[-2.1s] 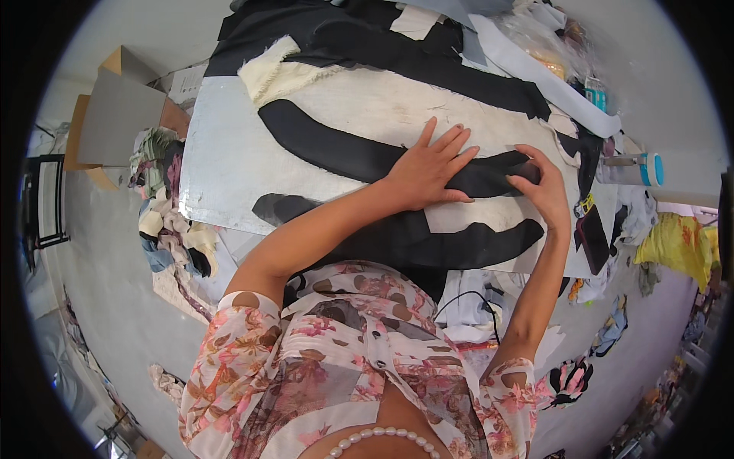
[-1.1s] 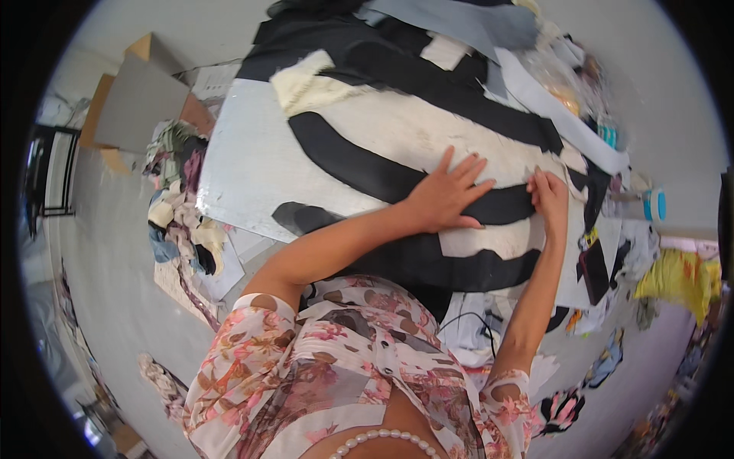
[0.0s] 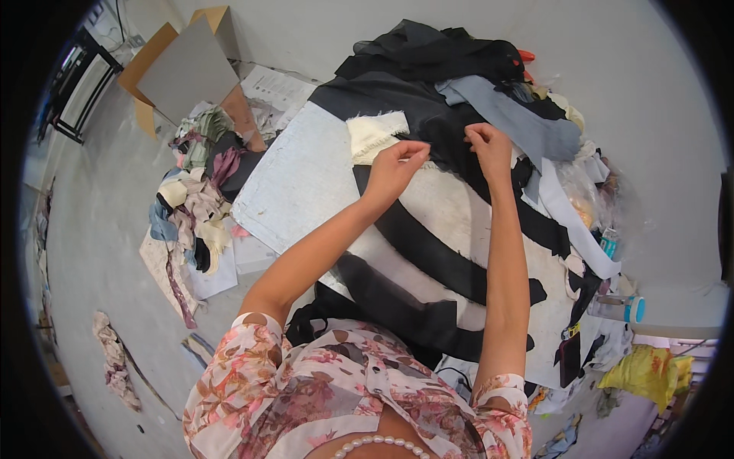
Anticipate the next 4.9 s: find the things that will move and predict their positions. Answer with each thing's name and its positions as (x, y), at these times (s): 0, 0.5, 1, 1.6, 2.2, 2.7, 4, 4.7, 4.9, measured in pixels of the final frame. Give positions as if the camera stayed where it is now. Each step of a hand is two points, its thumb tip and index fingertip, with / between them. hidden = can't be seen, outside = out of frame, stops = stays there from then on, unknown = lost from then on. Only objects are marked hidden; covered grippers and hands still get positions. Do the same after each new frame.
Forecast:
curved black fabric strip: (518, 212) (510, 206) (564, 233) (426, 271) (423, 251) (426, 253) (443, 272) (448, 273) (416, 248)
left hand: (428, 153)/(428, 149) (482, 123)/(477, 139) (533, 165)/(520, 168) (371, 183)/(359, 193) (365, 170)/(357, 160) (407, 199)/(407, 169) (459, 263)/(471, 237) (459, 265)/(473, 241) (482, 286)/(496, 257)
right hand: (468, 131)/(465, 132) (499, 165)/(494, 143) (594, 291)/(600, 290) (472, 305)/(484, 298) (466, 287)/(477, 279) (469, 283)/(479, 271) (481, 279)/(493, 266) (505, 285)/(517, 272) (504, 285)/(516, 272)

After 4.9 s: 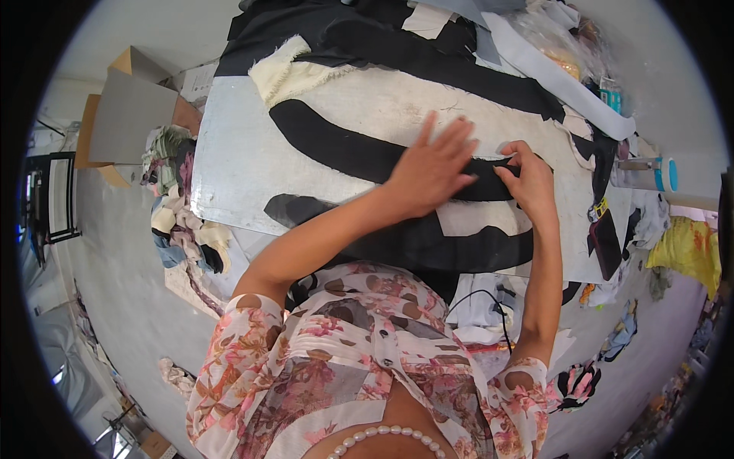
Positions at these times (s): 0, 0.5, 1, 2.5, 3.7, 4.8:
curved black fabric strip: (384, 163) (402, 167) (399, 167) (400, 156) stops
sheer black interfacing strip: (390, 241) (390, 241) (390, 241) (349, 194) (521, 252) (395, 180)
left hand: (468, 180)/(472, 140) (492, 200)/(495, 149) (490, 199)/(494, 150) (307, 208)/(303, 179) (444, 271)/(471, 254) (308, 121)/(310, 126)
right hand: (498, 171)/(507, 152) (538, 175)/(545, 158) (542, 149)/(539, 148) (427, 202)/(435, 203) (540, 191)/(545, 181) (459, 215)/(453, 184)

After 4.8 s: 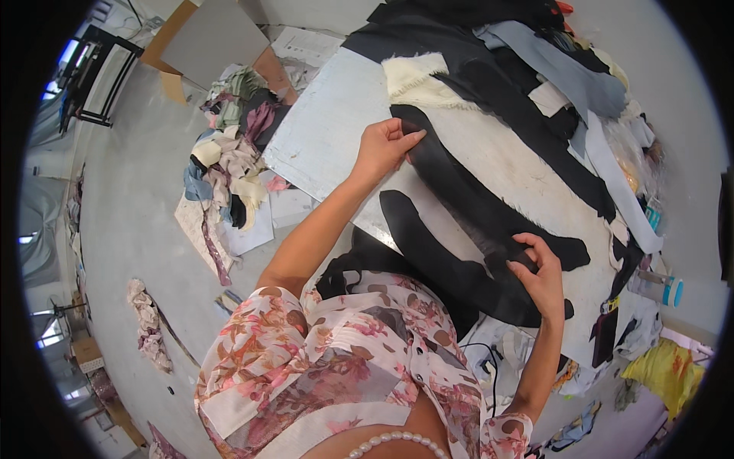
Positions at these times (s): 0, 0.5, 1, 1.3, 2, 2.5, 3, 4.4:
sheer black interfacing strip: (473, 218) (465, 199) (466, 200) (464, 199) (479, 219) (479, 222) (457, 196) (468, 200)
left hand: (423, 133)/(420, 138) (402, 114)/(393, 116) (436, 130)/(439, 107) (438, 132)/(440, 106) (495, 202)/(510, 174) (516, 221)/(532, 190) (526, 247)/(540, 209) (524, 221)/(532, 198)
right hand: (511, 268)/(517, 240) (508, 244)/(517, 214) (510, 237)/(519, 207) (510, 232)/(520, 205) (521, 238)/(533, 211) (530, 241)/(543, 215) (564, 252)/(582, 233) (529, 130)/(533, 129)

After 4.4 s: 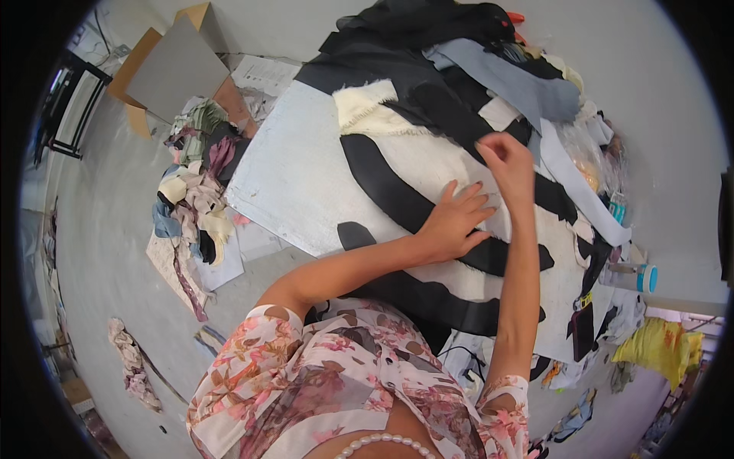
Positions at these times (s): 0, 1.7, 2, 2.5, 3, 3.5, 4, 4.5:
curved black fabric strip: (499, 155) (571, 196) (469, 240) (424, 229) (422, 222) (429, 226) (432, 227) (441, 233)
left hand: (483, 236)/(489, 212) (535, 129)/(533, 130) (437, 155)/(432, 148) (358, 144)/(353, 147) (364, 142)/(360, 125) (413, 175)/(409, 143) (422, 185)/(422, 152) (435, 204)/(440, 171)
right hand: (482, 147)/(486, 145) (608, 246)/(615, 245) (525, 282)/(539, 277) (458, 256)/(471, 248) (453, 245)/(465, 234) (458, 247)/(468, 229) (476, 247)/(487, 228) (497, 254)/(507, 235)

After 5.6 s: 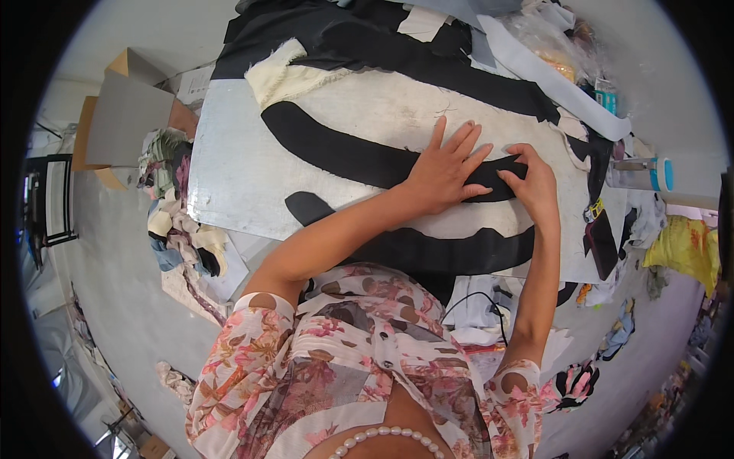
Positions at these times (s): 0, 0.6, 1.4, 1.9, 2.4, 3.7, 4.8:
sheer black interfacing strip: hidden hidden (399, 250) (446, 244) (434, 236) (455, 239) (406, 243)
left hand: (483, 188)/(484, 143) (485, 191)/(486, 145) (357, 175)/(356, 147) (371, 221)/(368, 180) (442, 181)/(434, 188) (363, 221)/(364, 214) (367, 229)/(367, 219)
right hand: (503, 173)/(512, 151) (531, 168)/(541, 156) (431, 224)/(437, 214) (450, 211)/(454, 210) (446, 224)/(467, 184) (574, 244)/(575, 236) (371, 198)/(389, 206)

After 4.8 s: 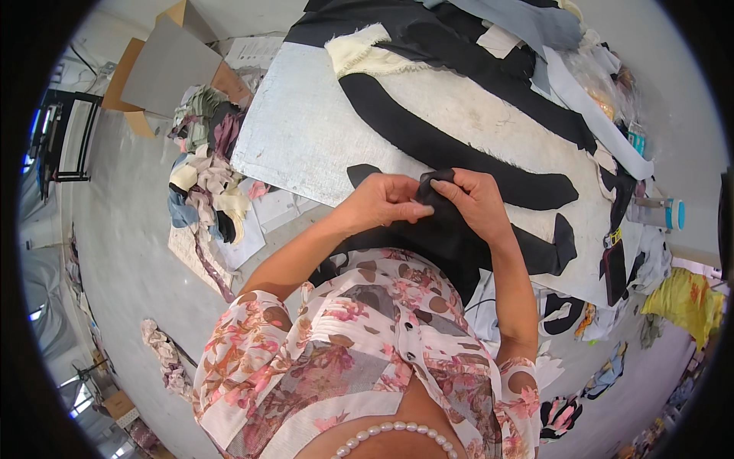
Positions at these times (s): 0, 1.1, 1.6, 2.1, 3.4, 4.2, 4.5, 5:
sheer black interfacing strip: (459, 229) (596, 311) (575, 242) (521, 195) (436, 151) (448, 157) (454, 163) (465, 176)
left hand: (422, 210)/(423, 202) (375, 186)/(378, 174) (522, 208)/(533, 184) (466, 98)/(462, 105) (380, 89)/(380, 66) (428, 117)/(426, 86) (449, 138)/(453, 105) (490, 170)/(495, 133)
right hand: (434, 182)/(446, 194) (681, 322)/(680, 322) (561, 170)/(561, 136) (533, 224)/(529, 173) (481, 184)/(483, 145) (496, 184)/(501, 147) (502, 189)/(508, 150) (516, 192)/(525, 155)

